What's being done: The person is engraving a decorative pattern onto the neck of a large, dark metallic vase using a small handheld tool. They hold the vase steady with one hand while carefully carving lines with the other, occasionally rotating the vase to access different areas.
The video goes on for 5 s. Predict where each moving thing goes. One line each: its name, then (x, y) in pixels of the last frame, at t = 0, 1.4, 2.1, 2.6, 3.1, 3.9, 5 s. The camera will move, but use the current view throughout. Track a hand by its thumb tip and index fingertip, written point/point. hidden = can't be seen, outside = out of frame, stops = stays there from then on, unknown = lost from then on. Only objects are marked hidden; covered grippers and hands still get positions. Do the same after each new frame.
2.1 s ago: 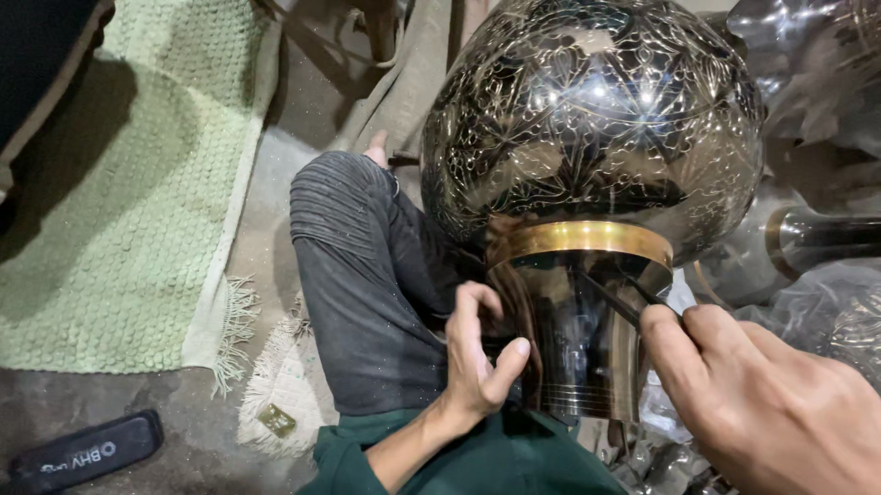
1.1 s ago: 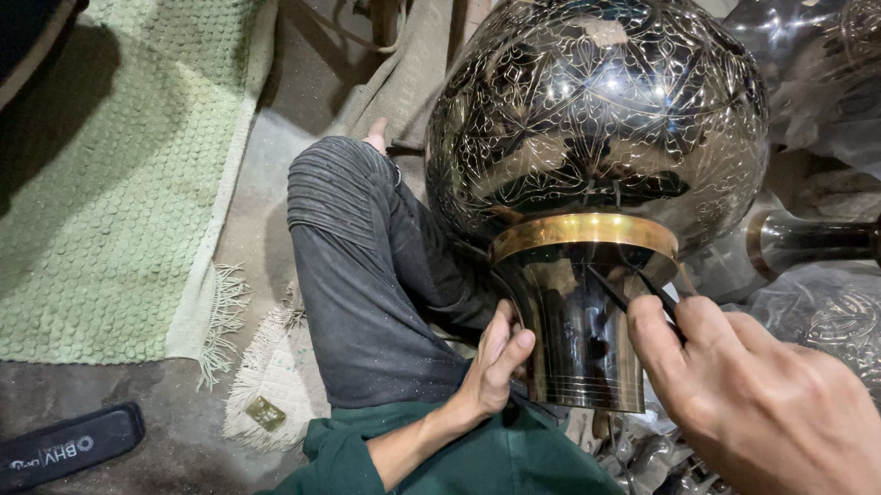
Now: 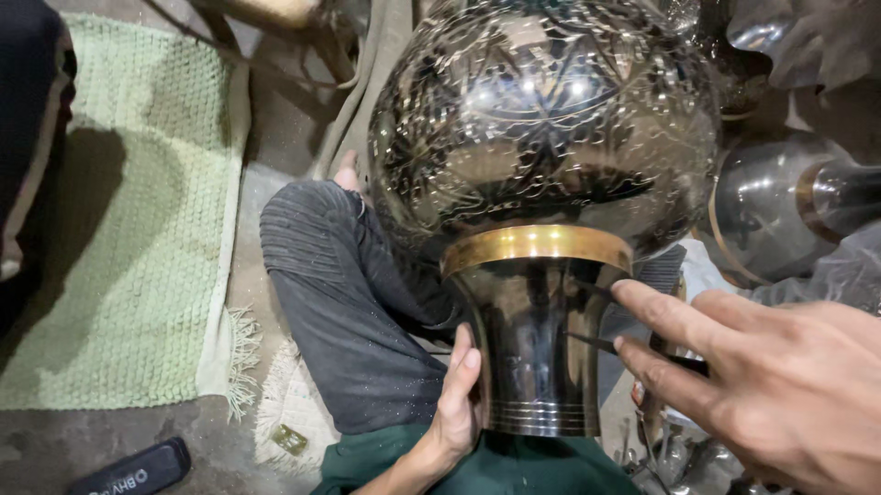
large dark engraved vase with gold band: (542, 179) (558, 171) (545, 173) (547, 174) (551, 169) (556, 174) (564, 172)
dark metal divider compass: (644, 336) (630, 285) (626, 297) (618, 300) (645, 329) (625, 318) (592, 302)
left hand: (474, 352)/(495, 313) (582, 304)/(514, 199) (578, 291)/(505, 186) (574, 291)/(506, 184) (535, 359)/(486, 256) (535, 365)/(465, 261) (540, 363)/(463, 256)
right hand: (715, 409)/(630, 339) (717, 334)/(658, 285) (710, 347)/(658, 303) (702, 377)/(641, 308) (706, 399)/(608, 333) (702, 386)/(626, 332) (702, 356)/(703, 330)

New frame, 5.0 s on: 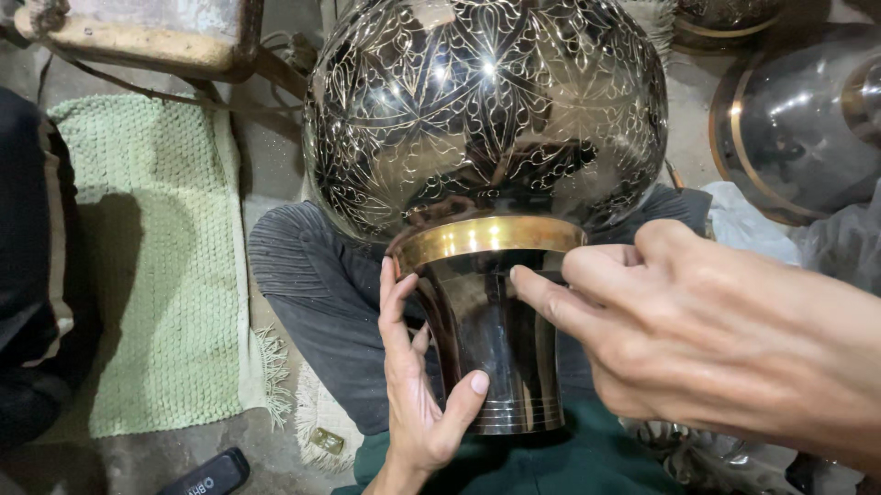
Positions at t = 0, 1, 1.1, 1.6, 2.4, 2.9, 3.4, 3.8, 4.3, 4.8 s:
large dark engraved vase with gold band: (487, 168) (481, 167) (478, 167) (476, 159) (460, 175) (477, 168) (479, 171) (487, 169) (485, 169) (479, 161)
dark metal divider compass: (551, 296) (578, 302) (559, 296) (494, 319) (526, 307) (542, 317) (586, 317) (575, 295) (561, 268) hidden
left hand: (483, 373)/(405, 271) (431, 356)/(440, 299) (443, 354)/(474, 311) (487, 351)/(532, 341) (470, 370)/(518, 350) (477, 364)/(526, 356) (465, 367)/(520, 358) (461, 364)/(520, 359) (454, 363)/(516, 344) (446, 360)/(511, 344)
right hand: (671, 342)/(674, 311) (653, 334)/(584, 300) (593, 329)/(557, 303) (479, 343)/(485, 279) (542, 349)/(512, 283) (527, 353)/(546, 265) (594, 344)/(562, 268) (621, 291)/(548, 261) (583, 281)/(531, 248) (582, 268)/(584, 247)

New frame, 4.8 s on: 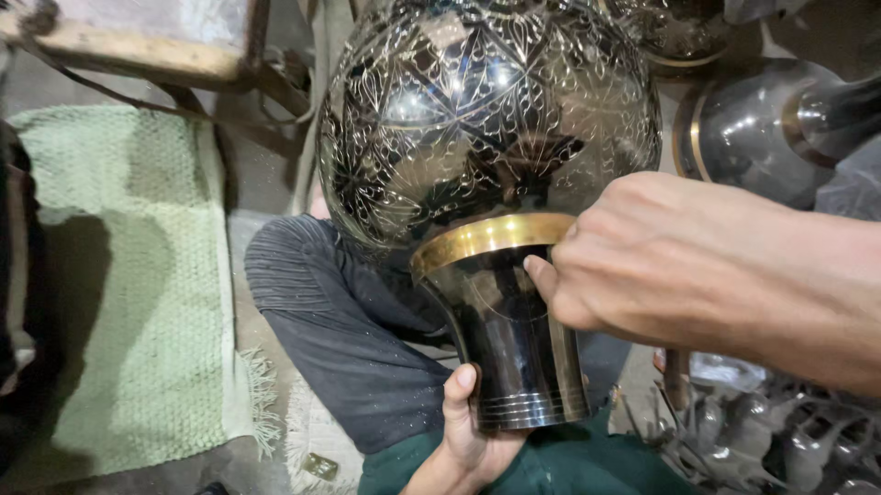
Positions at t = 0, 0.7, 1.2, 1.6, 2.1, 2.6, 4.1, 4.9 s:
large dark engraved vase with gold band: (493, 173) (479, 172) (444, 177) (485, 160) (485, 173) (490, 176) (452, 185) (466, 187)
dark metal divider compass: hidden hidden (633, 65) (701, 244) (657, 301) (652, 305) (552, 289) (570, 303)
left hand: (468, 370)/(528, 352) (308, 61)/(327, 45) (258, 182)/(293, 158) (312, 205)/(291, 165) (556, 366)/(568, 303) (555, 363)/(568, 294) (484, 416)/(516, 386) (486, 421)/(515, 391)
right hand: (612, 271)/(612, 252) (640, 148)/(619, 144) (615, 66)/(611, 70) (655, 248)/(656, 209) (627, 317)/(647, 263) (620, 316)/(641, 263) (602, 345)/(563, 276) (589, 364)/(561, 298)

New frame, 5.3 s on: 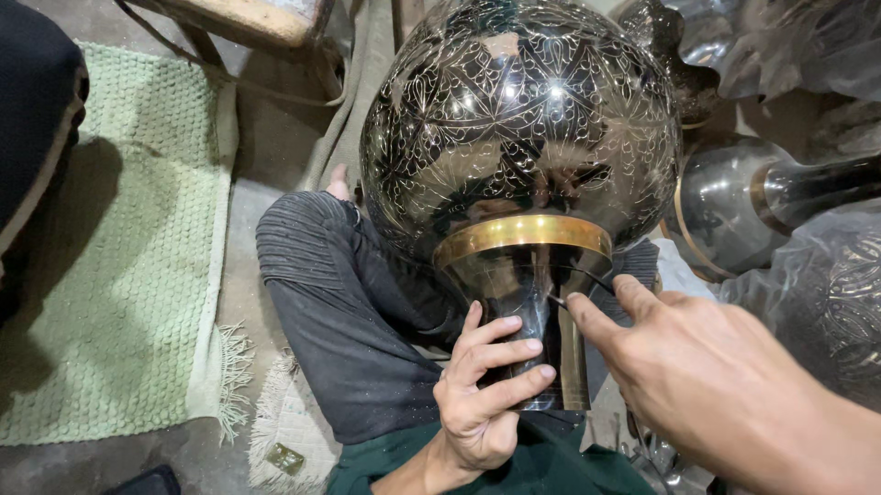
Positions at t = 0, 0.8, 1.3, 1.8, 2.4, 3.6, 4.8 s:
large dark engraved vase with gold band: (522, 173) (543, 177) (539, 180) (543, 180) (553, 173) (509, 176) (571, 174)
dark metal divider compass: (599, 297) (638, 326) (630, 306) (615, 293) hidden (703, 110) (651, 329)
left hand: (513, 402)/(548, 375) (515, 409)/(546, 382) (507, 410)/(533, 383) (505, 414)/(524, 381) (535, 380)/(542, 370) (328, 165)/(358, 157) (584, 341)/(599, 309)
right hand: (628, 361)/(584, 285) (630, 357)/(621, 282) (648, 335)/(606, 273) (672, 307)/(601, 272) (662, 305)/(603, 256) (686, 118)/(702, 109) (629, 341)/(658, 296)

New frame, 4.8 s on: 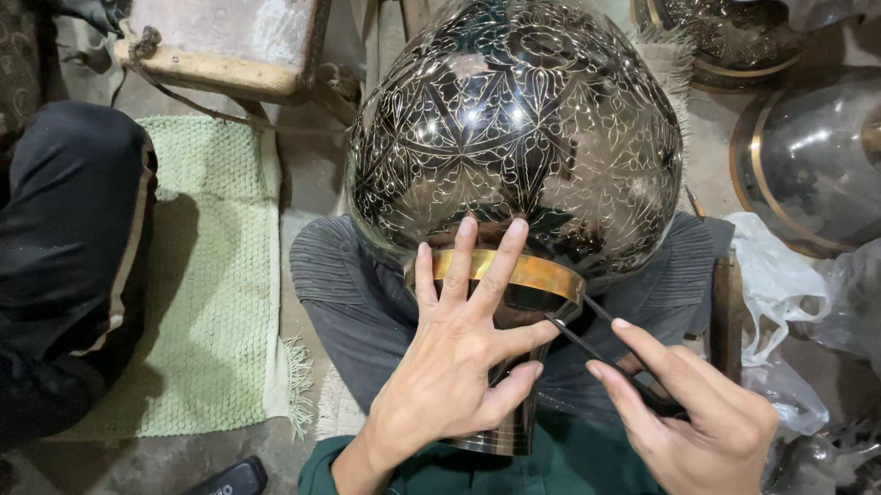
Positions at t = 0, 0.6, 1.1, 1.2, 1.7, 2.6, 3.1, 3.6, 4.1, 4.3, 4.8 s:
large dark engraved vase with gold band: (512, 199) (505, 206) (483, 227) (479, 227) (483, 217) (494, 218) (500, 226) (508, 202) stops
dark metal divider compass: (622, 357) (609, 357) (556, 324) (548, 330) (541, 329) (561, 345) (583, 351) (585, 356) (587, 360) (589, 360) (591, 375)
left hand: (535, 374)/(552, 338) (485, 377)/(484, 359) (467, 460)/(444, 368) (464, 441)/(444, 376) (450, 425)/(454, 384) (446, 429)/(449, 385) (450, 431)/(440, 374) (461, 378)/(502, 375) (450, 383)/(497, 370) (448, 381)/(496, 367) (434, 383)/(483, 370)
right hand: (601, 369)/(625, 321) (596, 371)/(609, 315) (623, 383)/(574, 314) (613, 393)/(560, 317) (587, 384)/(557, 317) (607, 403)/(574, 351) (612, 397)/(548, 332) (527, 361)/(519, 319) (617, 405)/(539, 353) (583, 387)/(587, 316) (577, 396)/(565, 329)

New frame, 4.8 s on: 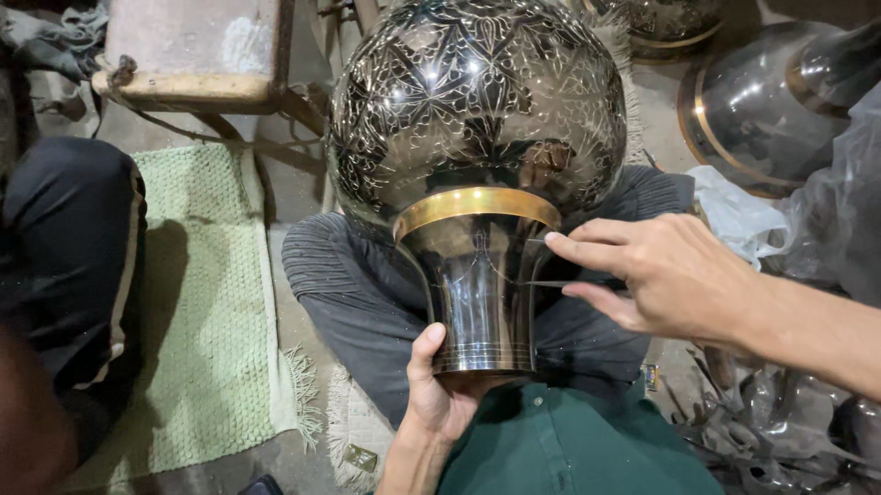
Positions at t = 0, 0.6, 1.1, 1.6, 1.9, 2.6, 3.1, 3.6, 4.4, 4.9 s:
large dark engraved vase with gold band: (476, 151) (477, 156) (480, 160) (485, 145) (477, 132) (472, 130) (474, 113) (484, 123) (488, 120) (468, 138)
dark metal divider compass: (578, 275) (563, 251) (555, 251) (691, 204) (667, 131) outside (655, 239) (616, 256) (611, 244) (538, 242)
left hand: (436, 327)/(483, 315) (430, 332)/(481, 318) (432, 328)/(486, 314) (403, 291)/(383, 251) (320, 81)/(321, 60) (342, 203)/(374, 185) (404, 223)/(377, 202) (535, 294)/(548, 239) (525, 286)/(538, 244) (497, 340)/(468, 279)
right hand: (568, 297)/(548, 239) (611, 265)/(544, 232) (605, 258)/(544, 231) (635, 225)/(627, 167) (614, 140)/(586, 141) outside (615, 259)/(630, 178) (595, 270)/(614, 221) (594, 259)/(606, 210) (587, 274)/(561, 241)

